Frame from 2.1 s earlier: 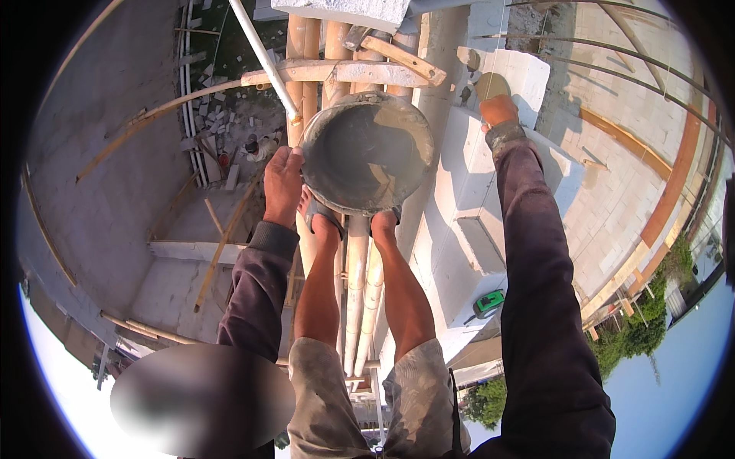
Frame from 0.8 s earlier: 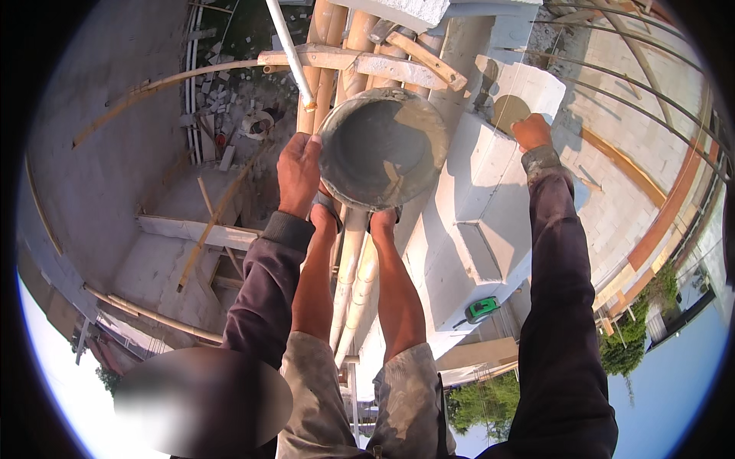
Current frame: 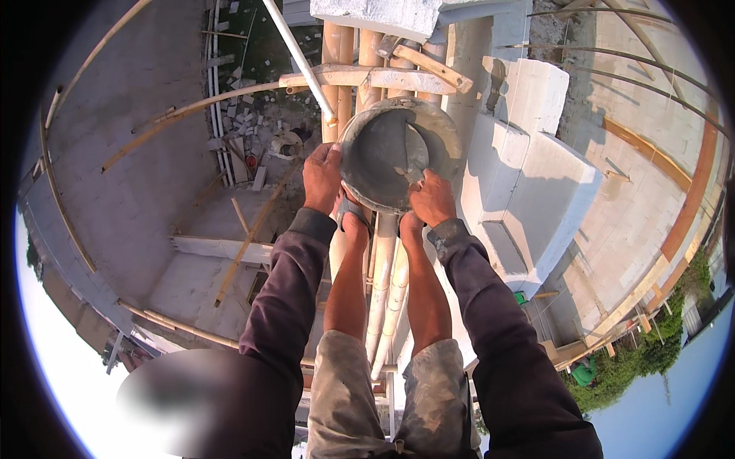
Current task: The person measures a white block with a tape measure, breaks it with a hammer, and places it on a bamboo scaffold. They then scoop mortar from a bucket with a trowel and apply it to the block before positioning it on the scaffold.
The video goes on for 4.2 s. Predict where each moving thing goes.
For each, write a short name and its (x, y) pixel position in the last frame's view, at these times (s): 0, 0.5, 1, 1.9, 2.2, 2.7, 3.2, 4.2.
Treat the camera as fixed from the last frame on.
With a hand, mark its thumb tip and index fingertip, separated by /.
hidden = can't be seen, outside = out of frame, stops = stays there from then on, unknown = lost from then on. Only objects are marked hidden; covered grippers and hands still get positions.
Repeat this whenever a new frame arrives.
oval-bladed trowel: (415, 158) (418, 170) (544, 138) (498, 174) (410, 158) (535, 158) (524, 175) (398, 167)
left hand: (335, 147)/(339, 150) (327, 145)/(334, 148) (329, 145)/(335, 147) (340, 149)/(346, 152) (337, 149)/(343, 151) (333, 149)/(340, 151) (337, 154)/(336, 159) (311, 128)/(319, 144)
right hand: (415, 188)/(425, 186) (430, 205)/(438, 199) (535, 176)/(541, 172) (498, 230)/(506, 224) (414, 196)/(421, 192) (517, 201)/(524, 197) (510, 216)/(519, 210) (394, 29)/outside

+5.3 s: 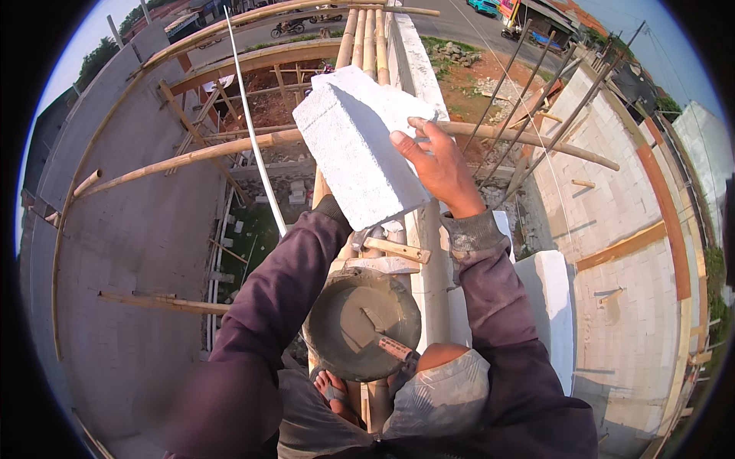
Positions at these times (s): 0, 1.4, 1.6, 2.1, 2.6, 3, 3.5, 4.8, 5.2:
oval-bladed trowel: (377, 334) (377, 334) (377, 334) (377, 334) (377, 334) (372, 330) (373, 316) (335, 168) (385, 177)
white concrete block: (358, 155) (327, 175) (301, 171) (328, 190) (303, 248) (236, 238) (259, 258) (282, 248) (248, 254)
left hand: (339, 142)/(378, 141) (309, 194)/(280, 163) (304, 214)/(247, 179) (313, 260)/(315, 220) (268, 268)/(282, 190) (218, 280)/(190, 228) (243, 301)/(207, 252) (271, 311)/(231, 258) (246, 313)/(212, 270)
right hand: (387, 146)/(410, 126) (414, 157)/(418, 148) (405, 144)/(392, 160) (399, 149)/(380, 142) (312, 228)/(316, 172) (394, 351)/(401, 336) (417, 317)/(409, 302) (432, 259)/(423, 214) (493, 224)/(464, 217)

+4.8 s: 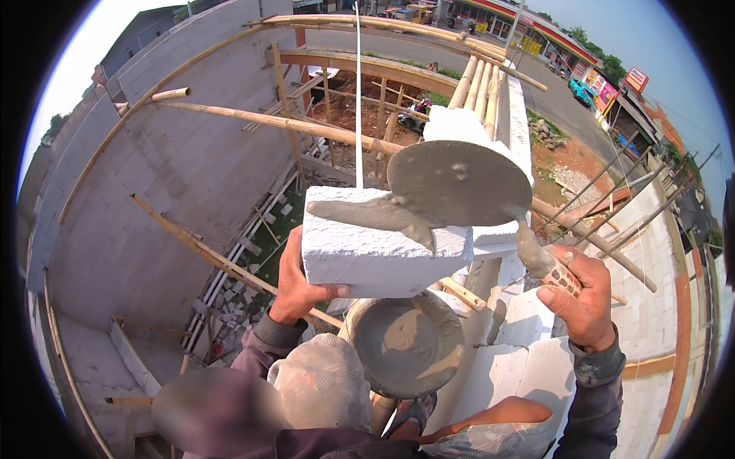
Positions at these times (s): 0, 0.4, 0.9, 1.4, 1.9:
oval-bladed trowel: (477, 193) (503, 219) (424, 350) stops
white concrete block: (385, 241) (348, 231) (394, 214) (530, 238) (563, 283)
left hand: (350, 293)/(327, 227) (325, 284)/(301, 229) (355, 267)/(331, 191) (506, 228)/(555, 187) (492, 279)/(506, 284)
right hand: (544, 292)/(543, 257) (586, 282)/(557, 274) (474, 337)/(481, 323) (543, 253)/(569, 182) (578, 298)/(597, 261)

